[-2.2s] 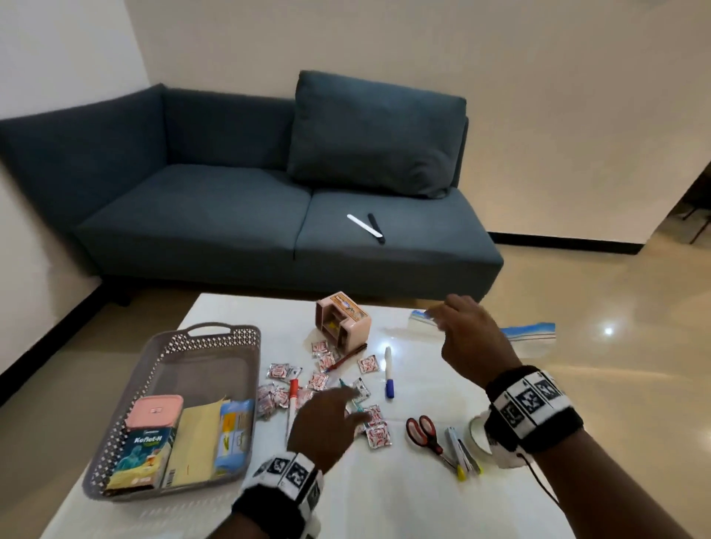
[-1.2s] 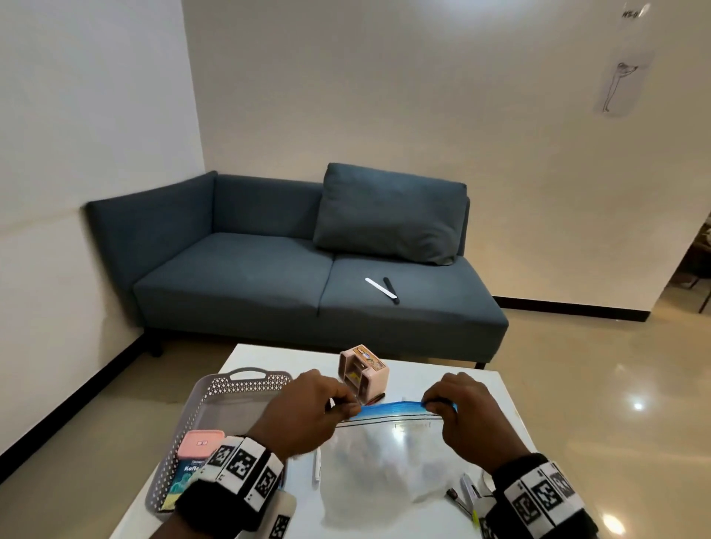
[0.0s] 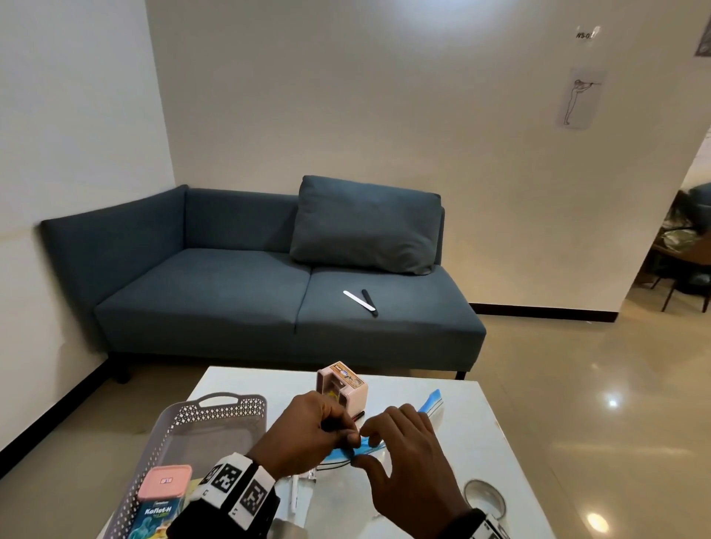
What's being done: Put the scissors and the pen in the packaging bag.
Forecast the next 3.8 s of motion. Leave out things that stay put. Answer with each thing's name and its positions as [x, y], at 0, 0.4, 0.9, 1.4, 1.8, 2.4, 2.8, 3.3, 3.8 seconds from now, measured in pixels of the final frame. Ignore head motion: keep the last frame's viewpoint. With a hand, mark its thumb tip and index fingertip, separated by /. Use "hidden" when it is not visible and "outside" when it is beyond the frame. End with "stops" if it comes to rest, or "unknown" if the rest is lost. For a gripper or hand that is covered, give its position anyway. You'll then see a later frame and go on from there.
clear zip bag with blue seal: [347, 491] [343, 493] [369, 462] [418, 474] [387, 498] [371, 516] [366, 502] [364, 526] [356, 505]
left hand: [355, 432]/[357, 433] [369, 428]/[362, 433] [342, 433]/[341, 436] [390, 468]/[379, 468] [385, 416]/[373, 413] [370, 434]/[364, 422] [371, 427]/[375, 420] [373, 422]/[374, 415] [371, 405]/[367, 402]
right hand: [344, 478]/[357, 445] [360, 510]/[355, 461] [414, 472]/[411, 456] [418, 432]/[413, 431] [379, 455]/[378, 440] [373, 444]/[376, 442] [366, 423]/[373, 422] [366, 426]/[377, 425] [371, 414]/[375, 415]

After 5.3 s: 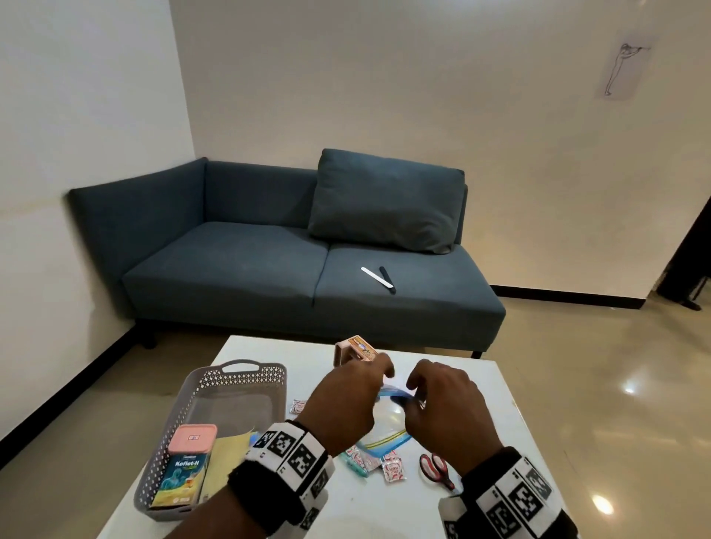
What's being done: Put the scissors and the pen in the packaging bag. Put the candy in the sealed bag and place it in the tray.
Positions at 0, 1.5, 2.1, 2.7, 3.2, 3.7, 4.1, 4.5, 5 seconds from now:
clear zip bag with blue seal: [387, 422] [397, 433] [378, 485] [349, 426] [339, 517] [329, 521] [320, 510] [358, 515] [358, 515]
silver and yellow stapler: [472, 487] [472, 487] [472, 487] [466, 478] [467, 473] [401, 499] [396, 506] [408, 520] [408, 520]
left hand: [379, 399]/[396, 367] [363, 416]/[394, 399] [342, 463]/[356, 446] [347, 482]/[338, 479] outside/[395, 520] outside/[402, 518] [404, 515]/[387, 510] [324, 421]/[314, 405] [323, 409]/[316, 391]
right hand: [390, 395]/[404, 383] [427, 440]/[429, 415] outside [462, 467]/[475, 491] [466, 485]/[474, 483] [422, 523]/[411, 504] [415, 519]/[397, 484] [424, 416]/[419, 396] [406, 394]/[406, 379]

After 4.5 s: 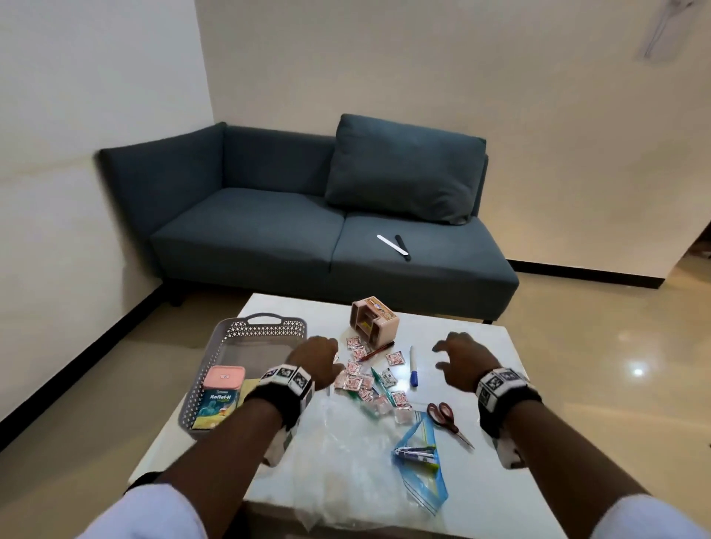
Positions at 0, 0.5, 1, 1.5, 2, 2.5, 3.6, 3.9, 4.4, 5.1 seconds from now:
bunch of red and white candy packets: [399, 402] [399, 402] [399, 402] [400, 400] [426, 373] [454, 370] [414, 347] [446, 345] [426, 342] [439, 348]
bunch of red and white candy packets: [317, 371] [317, 371] [317, 371] [317, 371] [317, 371] [317, 371] [326, 354] hidden hidden hidden
left hand: [344, 361]/[334, 348] [343, 354]/[336, 339] [340, 392]/[339, 373] [354, 427]/[344, 407] [346, 380]/[352, 372] [352, 379]/[357, 382] [339, 357]/[334, 352] [351, 373]/[350, 363] [340, 366]/[343, 363] [336, 330]/[339, 336]
right hand: [436, 362]/[432, 345] [419, 345]/[419, 332] [406, 378]/[411, 375] [400, 406]/[407, 388] [420, 374]/[422, 374] [444, 352]/[445, 357] [415, 350]/[414, 346] [444, 339]/[440, 335] [419, 332]/[414, 334] [376, 391]/[392, 382]

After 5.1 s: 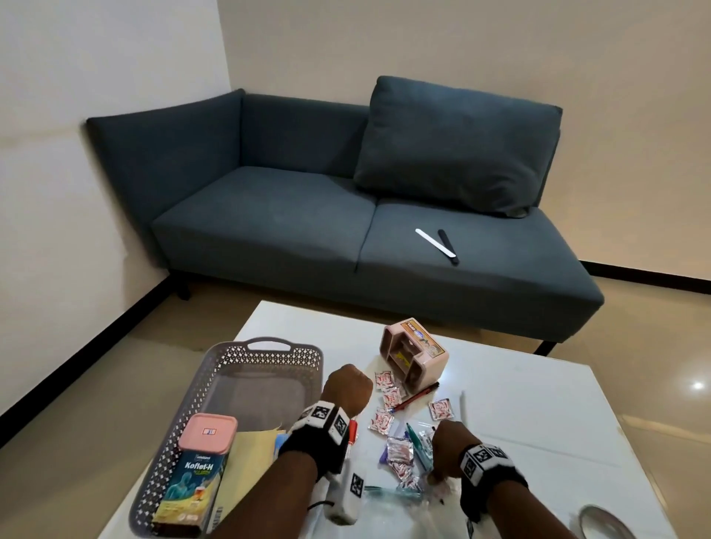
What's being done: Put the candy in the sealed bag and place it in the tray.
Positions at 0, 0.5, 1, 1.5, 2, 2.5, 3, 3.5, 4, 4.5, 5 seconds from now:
bunch of red and white candy packets: [517, 419] [532, 429] [486, 429] [514, 434] [548, 440] [492, 448] [495, 440] [499, 432] [503, 424] [531, 417] [520, 414]
bunch of red and white candy packets: hidden hidden hidden [338, 384] hidden hidden hidden hidden hidden hidden [317, 386]
left hand: [363, 378]/[367, 385] [401, 469]/[398, 457] [398, 394]/[385, 400] [343, 355]/[349, 368] [406, 500]/[405, 468] [411, 422]/[403, 427] [302, 383]/[310, 380] [340, 382]/[331, 397] [352, 482]/[352, 461] [357, 409]/[350, 429] [318, 374]/[327, 388]
right hand: [417, 468]/[439, 450] [520, 411]/[514, 409] [478, 408]/[474, 413] [428, 436]/[434, 427] [535, 414]/[550, 434] [484, 439]/[469, 431] [392, 468]/[416, 436] [405, 478]/[419, 460] [505, 421]/[512, 430] [530, 415]/[525, 408] [454, 384]/[462, 407]

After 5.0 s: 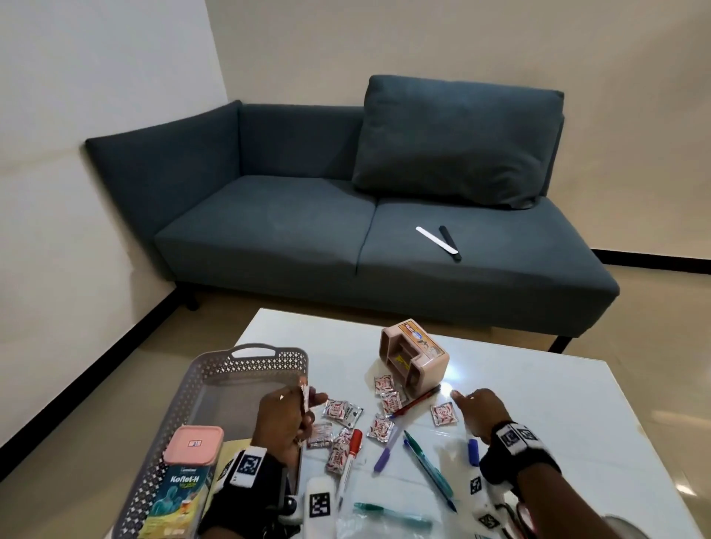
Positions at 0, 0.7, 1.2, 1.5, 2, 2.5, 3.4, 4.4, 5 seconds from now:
bunch of red and white candy packets: [522, 418] [505, 414] [550, 466] [467, 434] [436, 421] [409, 410] [410, 409] [487, 441] [429, 427]
bunch of red and white candy packets: [306, 396] [328, 407] [344, 415] [353, 420] hidden hidden [334, 394] [316, 436] [344, 411]
left hand: [305, 384]/[314, 397] [348, 421]/[342, 408] [354, 453]/[356, 451] [356, 408]/[357, 432] [315, 372]/[325, 402] [350, 409]/[348, 402] [339, 397]/[345, 383] [384, 439]/[337, 434] [351, 414]/[350, 416]
right hand: [453, 388]/[463, 412] [492, 391]/[500, 404] [537, 424]/[549, 457] [447, 418]/[463, 421] [381, 424]/[389, 412] [403, 405]/[408, 413] [403, 396]/[410, 409] [482, 430]/[487, 437] [422, 419]/[422, 420]

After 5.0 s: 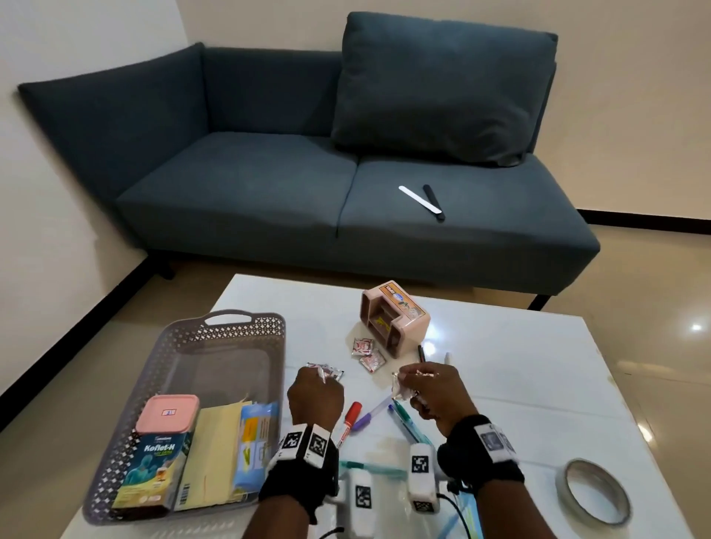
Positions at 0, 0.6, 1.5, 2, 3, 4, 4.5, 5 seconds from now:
bunch of red and white candy packets: [409, 387] [431, 383] [467, 377] [444, 385] hidden [439, 381] [492, 436] outside
bunch of red and white candy packets: [322, 374] hidden hidden hidden [284, 386] [340, 397] [370, 404] hidden
left hand: [329, 377]/[329, 379] [303, 352]/[302, 378] [357, 404]/[346, 388] [362, 400]/[345, 383] [296, 360]/[302, 373] [366, 397]/[338, 378] [384, 387]/[388, 427] outside
right hand: [402, 379]/[402, 380] [372, 361]/[371, 360] [465, 353]/[468, 372] [436, 366]/[449, 376] [364, 362]/[364, 356] [448, 367]/[441, 386] [493, 411]/[511, 434] outside

